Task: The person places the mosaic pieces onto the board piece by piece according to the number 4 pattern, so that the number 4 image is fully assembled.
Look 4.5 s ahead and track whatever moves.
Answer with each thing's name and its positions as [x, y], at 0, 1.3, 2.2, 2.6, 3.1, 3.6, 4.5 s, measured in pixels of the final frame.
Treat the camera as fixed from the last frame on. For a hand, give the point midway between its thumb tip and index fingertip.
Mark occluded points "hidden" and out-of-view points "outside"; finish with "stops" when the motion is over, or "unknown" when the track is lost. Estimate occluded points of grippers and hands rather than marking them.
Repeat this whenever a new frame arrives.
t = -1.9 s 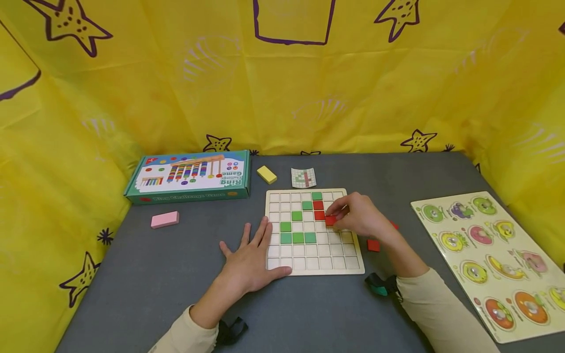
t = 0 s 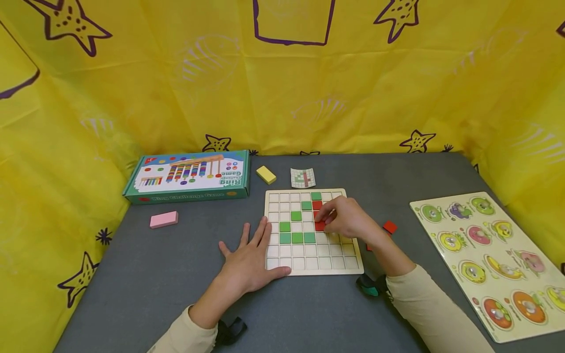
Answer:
red square mosaic tile: hidden [371, 229] [370, 229] [369, 229] [368, 228] [357, 225] [328, 236]
right hand: [321, 227] [364, 218] [369, 231] [370, 232] [369, 229] [357, 229] [328, 238]

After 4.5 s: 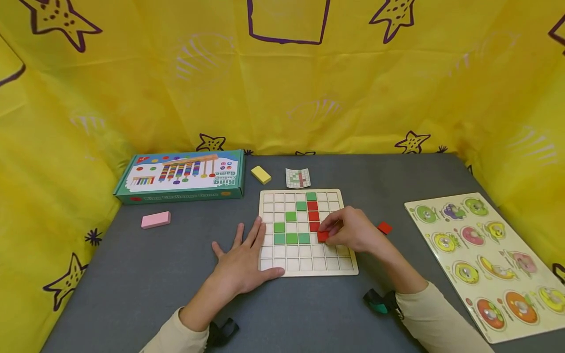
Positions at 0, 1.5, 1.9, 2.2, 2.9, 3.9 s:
red square mosaic tile: [367, 246] [367, 246] [367, 246] [367, 246] [366, 244] [352, 240]
right hand: [322, 239] [322, 237] [341, 241] [358, 245] [365, 249] [350, 243]

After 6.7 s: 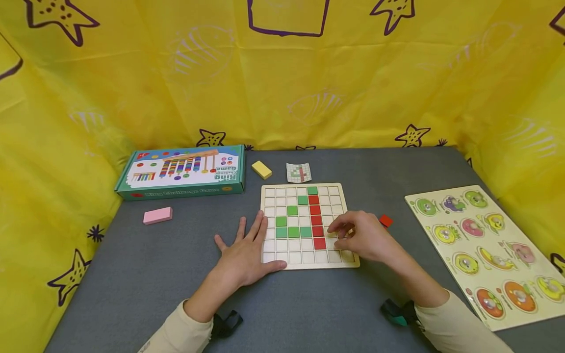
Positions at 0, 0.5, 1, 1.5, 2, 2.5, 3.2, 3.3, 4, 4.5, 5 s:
red square mosaic tile: [380, 232] [380, 232] [380, 232] [380, 232] [379, 234] [377, 234] [357, 238] [352, 240] [329, 252] [322, 256] [321, 256]
right hand: [331, 241] [359, 230] [374, 230] [379, 235] [379, 237] [376, 237] [356, 241] [351, 242] [329, 254] [323, 259] [323, 258]

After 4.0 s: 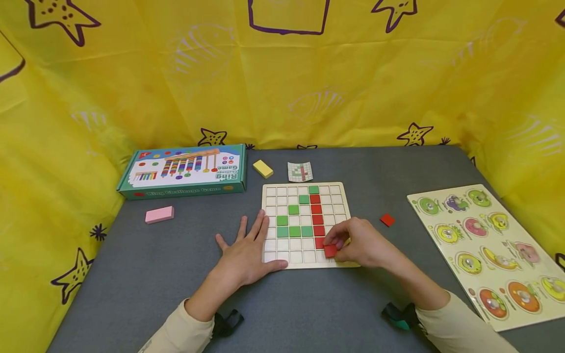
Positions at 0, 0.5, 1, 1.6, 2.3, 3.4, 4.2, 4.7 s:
red square mosaic tile: [387, 220] [387, 220] [387, 220] [387, 220] hidden [386, 220] [381, 218] [364, 218]
right hand: [330, 254] [324, 258] [323, 258] [331, 246] [370, 220] [386, 224] [379, 222] [362, 222]

